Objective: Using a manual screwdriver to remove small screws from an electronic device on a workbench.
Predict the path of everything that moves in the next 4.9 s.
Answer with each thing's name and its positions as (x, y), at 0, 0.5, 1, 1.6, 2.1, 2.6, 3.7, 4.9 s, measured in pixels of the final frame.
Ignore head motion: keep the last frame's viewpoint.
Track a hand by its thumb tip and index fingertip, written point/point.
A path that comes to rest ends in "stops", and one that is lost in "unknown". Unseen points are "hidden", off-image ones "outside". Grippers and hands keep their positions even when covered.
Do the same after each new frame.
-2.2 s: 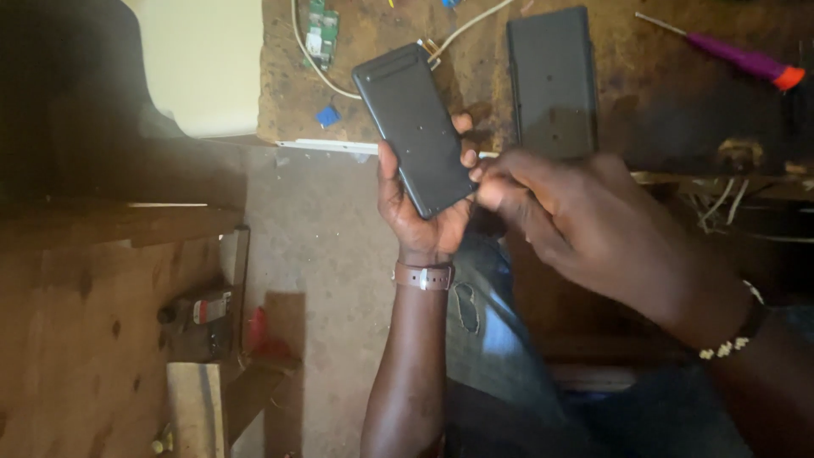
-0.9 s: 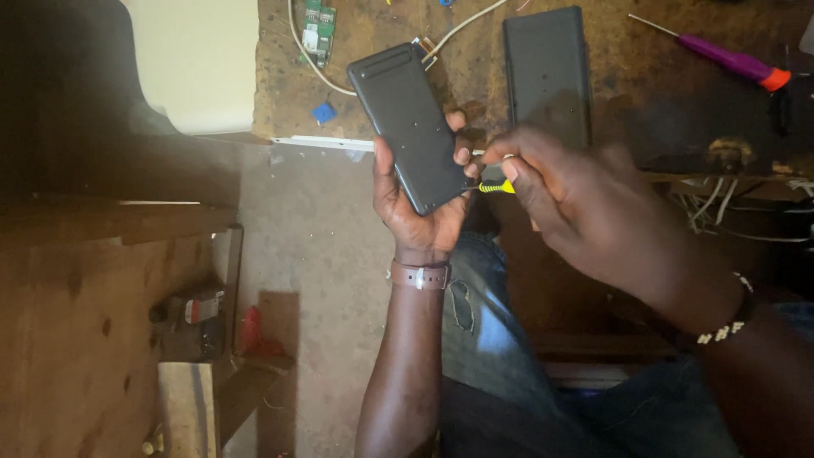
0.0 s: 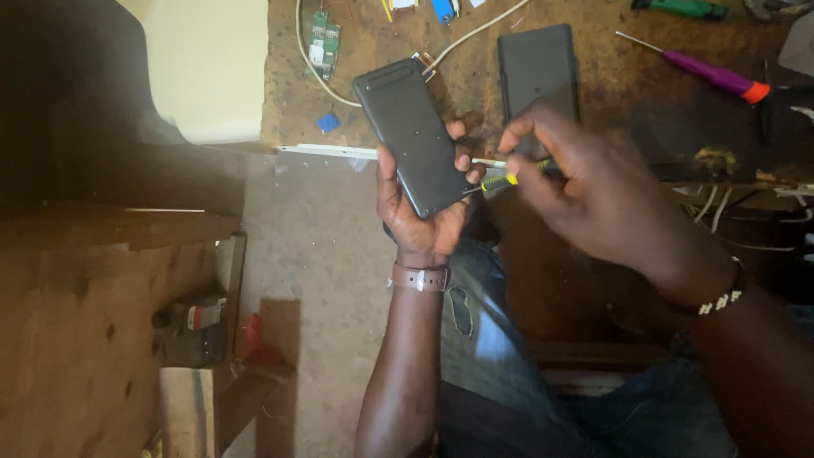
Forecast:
dark gray electronic device with raised ridge: (413, 137) (411, 137) (416, 142) (416, 138) (418, 138) (417, 138) (417, 139) (503, 161)
yellow and black screwdriver: (511, 178) (508, 187) (504, 200) (505, 183) (511, 186) (512, 183) (512, 180) (628, 110)
left hand: (381, 151)/(437, 122) (378, 149)/(436, 125) (382, 154)/(443, 126) (382, 150)/(439, 121) (383, 150)/(438, 120) (384, 150)/(438, 122) (383, 149)/(438, 121) (513, 198)/(546, 118)
right hand: (510, 164)/(510, 156) (513, 212)/(494, 186) (487, 232)/(469, 181) (508, 188)/(491, 170) (485, 212)/(497, 183) (504, 186)/(493, 171) (523, 193)/(500, 161) (628, 122)/(630, 89)

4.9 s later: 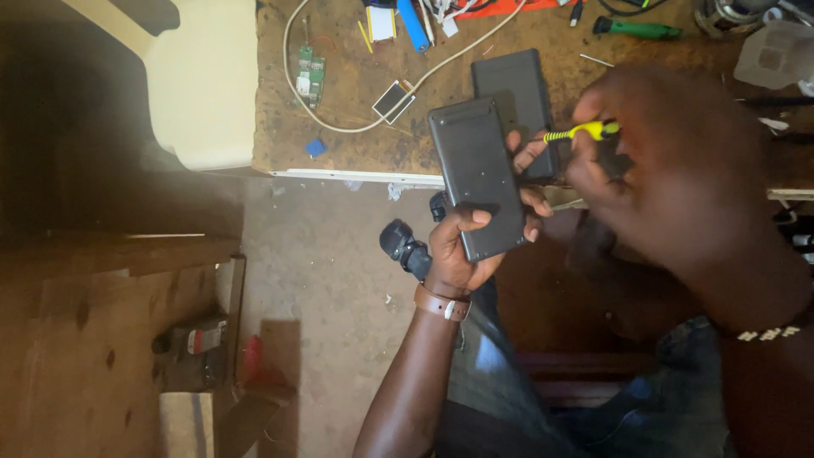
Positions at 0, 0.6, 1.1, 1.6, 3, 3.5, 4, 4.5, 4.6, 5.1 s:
dark gray electronic device with raised ridge: (478, 179) (463, 185) (459, 186) (441, 190) (448, 212) (474, 222) (461, 212) (464, 214) stops
yellow and black screwdriver: (585, 130) (558, 184) (552, 184) (583, 145) (515, 234) (523, 213) (522, 185) (524, 179) stops
left hand: (488, 214)/(518, 137) (420, 194)/(479, 144) (418, 194)/(483, 146) (423, 221)/(488, 154) (442, 251)/(517, 205) (456, 252)/(523, 200) (447, 241)/(499, 179) (448, 246)/(524, 195) (451, 247)/(526, 193) (446, 242)/(514, 177)
right hand: (586, 141)/(585, 111) (561, 171)/(561, 157) (558, 175)/(554, 162) (627, 134)/(616, 96) (527, 169)/(517, 166) (542, 179)/(537, 181) (557, 163)/(545, 150) (563, 161)/(558, 148) (565, 157)/(556, 145) (610, 97)/(601, 95)

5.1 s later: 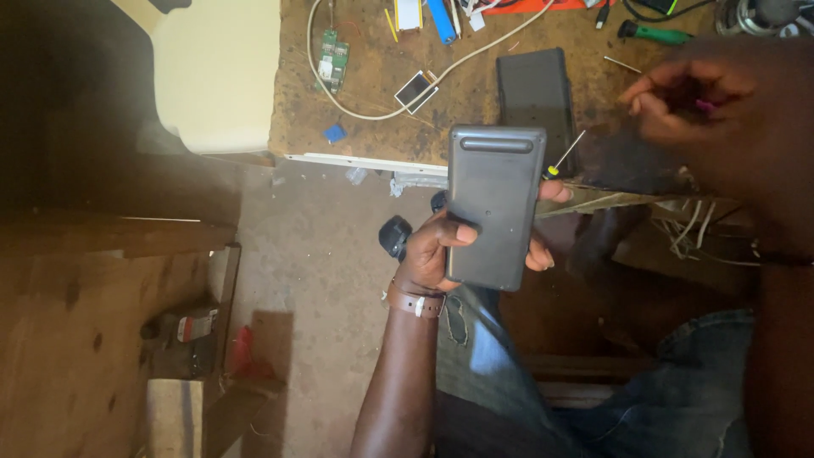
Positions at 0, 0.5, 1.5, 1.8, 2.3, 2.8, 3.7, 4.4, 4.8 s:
dark gray electronic device with raised ridge: (495, 207) (488, 205) (454, 179) (449, 189) (446, 190) (440, 185) (430, 90) (427, 92) (427, 95)
yellow and black screwdriver: (553, 172) (550, 166) (520, 205) (533, 204) (549, 211) (521, 194) (506, 90) (502, 94) (496, 93)
left hand: (472, 231)/(538, 172) (468, 230)/(547, 179) (409, 166)/(488, 152) (387, 167)/(474, 130) (380, 170)/(491, 142) (391, 164)/(468, 140) (380, 64)/(466, 57) (376, 67)/(464, 61) (377, 67)/(464, 63)
right hand: (638, 99)/(630, 96) (632, 99)/(637, 107) (522, 233)/(507, 205) (525, 225)/(508, 201) (550, 232)/(547, 217) (487, 201)/(489, 169) (500, 96)/(499, 87) (492, 84)/(490, 81) (489, 88)/(485, 70)

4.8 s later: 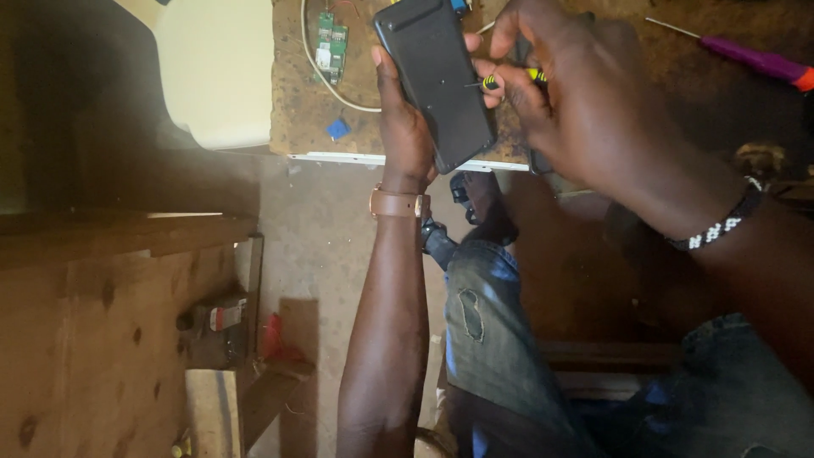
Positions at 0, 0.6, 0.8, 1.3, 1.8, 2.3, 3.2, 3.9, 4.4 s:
yellow and black screwdriver: (515, 79) (521, 82) (519, 72) (511, 77) (515, 66) (524, 82) (498, 79) (497, 72) (507, 66)
right hand: (506, 73)/(501, 53) (514, 95)/(521, 71) (534, 5)/(546, 28) (501, 55)/(521, 36) (524, 48)/(527, 25) (509, 67)/(515, 63) (516, 27)/(532, 33) (506, 34)/(491, 31) (521, 27)/(533, 53)

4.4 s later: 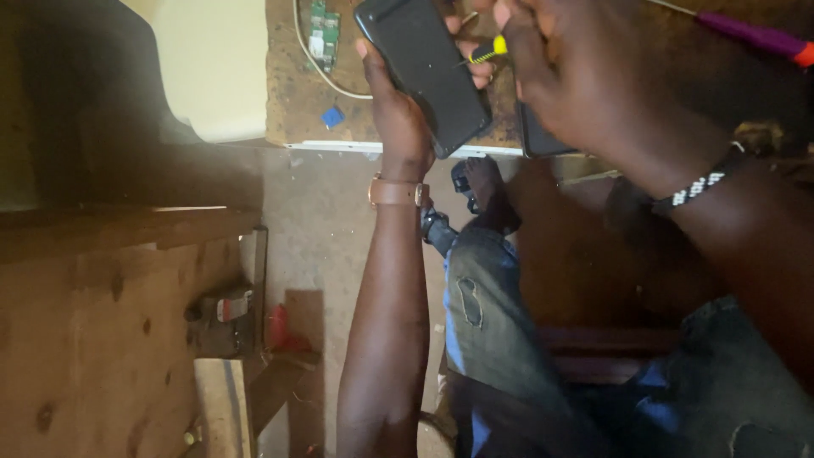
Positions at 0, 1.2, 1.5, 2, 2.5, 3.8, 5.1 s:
yellow and black screwdriver: (493, 48) (492, 52) (508, 46) (485, 58) (483, 57) (512, 47) (445, 80)
left hand: (360, 45)/(456, 23) (366, 45)/(458, 24) (369, 51)/(439, 31) (365, 46)/(421, 23) (364, 44)/(460, 30) (366, 46)/(459, 21) (366, 47)/(420, 19)
right hand: (506, 8)/(520, 34) (479, 19)/(493, 27) (492, 68)/(509, 41) (487, 34)/(480, 41) (500, 26)/(479, 25) (500, 55)/(510, 32) (458, 79)/(441, 63)

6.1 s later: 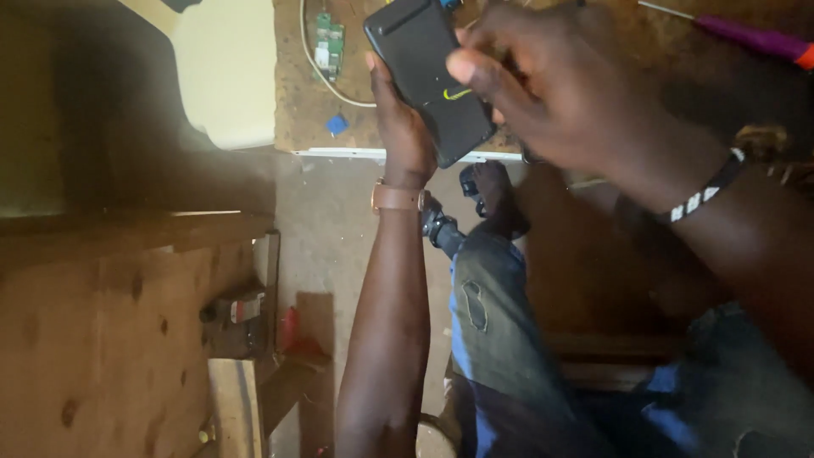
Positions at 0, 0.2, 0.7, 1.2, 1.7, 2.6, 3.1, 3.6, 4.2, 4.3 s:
dark gray electronic device with raised ridge: (430, 79) (422, 83) (420, 86) (423, 88) (410, 35) (442, 76) (422, 101) (419, 112) (428, 106) (426, 106)
yellow and black screwdriver: (460, 93) (450, 93) (440, 95) (451, 97) (566, 36) outside outside hidden hidden hidden
small black screwdriver: hidden hidden hidden hidden hidden (799, 82) (731, 28) (465, 144) stops
left hand: (369, 63)/(426, 37) (366, 60)/(413, 30) (365, 65)/(414, 36) (367, 69)/(406, 38) (376, 59)/(415, 34) (377, 58)/(466, 34) (355, 117)/(437, 52) (360, 130)/(428, 64) (368, 124)/(400, 74) (368, 123)/(401, 75)
right hand: (456, 81)/(471, 80) (449, 74)/(432, 74) (446, 87)/(436, 91) (467, 108)/(444, 98) (458, 106)/(439, 102) (784, 90)/outside (719, 54)/(713, 50) (485, 154)/(475, 134) (475, 157)/(466, 135) (473, 157)/(464, 135)

